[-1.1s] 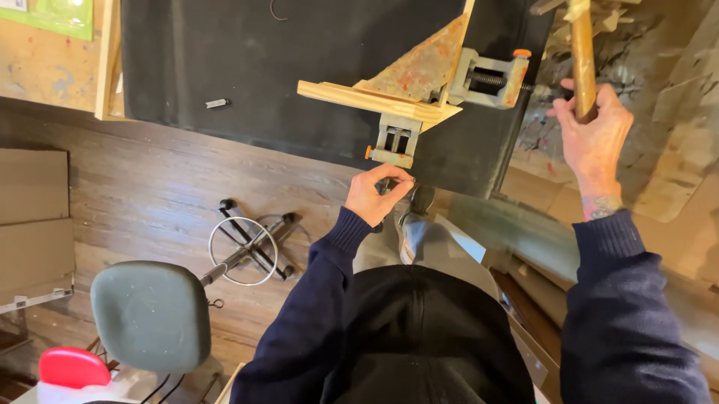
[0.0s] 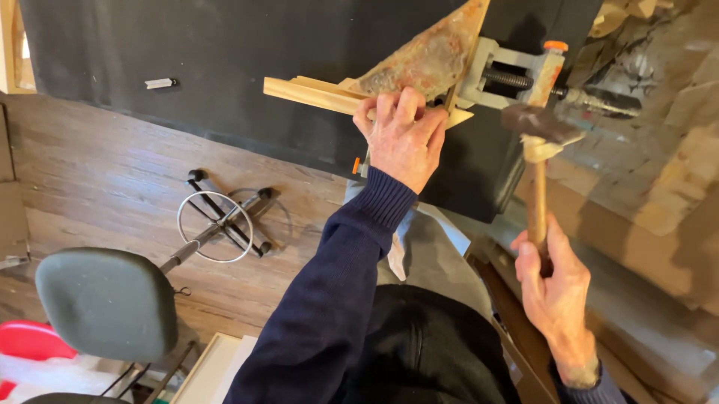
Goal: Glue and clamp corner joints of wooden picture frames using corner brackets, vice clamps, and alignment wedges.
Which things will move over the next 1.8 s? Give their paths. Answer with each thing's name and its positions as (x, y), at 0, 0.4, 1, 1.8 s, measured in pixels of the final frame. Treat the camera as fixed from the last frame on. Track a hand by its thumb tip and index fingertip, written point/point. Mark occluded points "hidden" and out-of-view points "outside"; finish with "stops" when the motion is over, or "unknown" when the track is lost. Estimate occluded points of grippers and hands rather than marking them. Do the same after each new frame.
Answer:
wooden-handled hammer: (537, 174) (500, 173) (490, 170) (485, 168)
right hand: (529, 243)/(541, 210) (506, 239)/(521, 200) (497, 233)/(514, 194) (494, 234)/(511, 191)

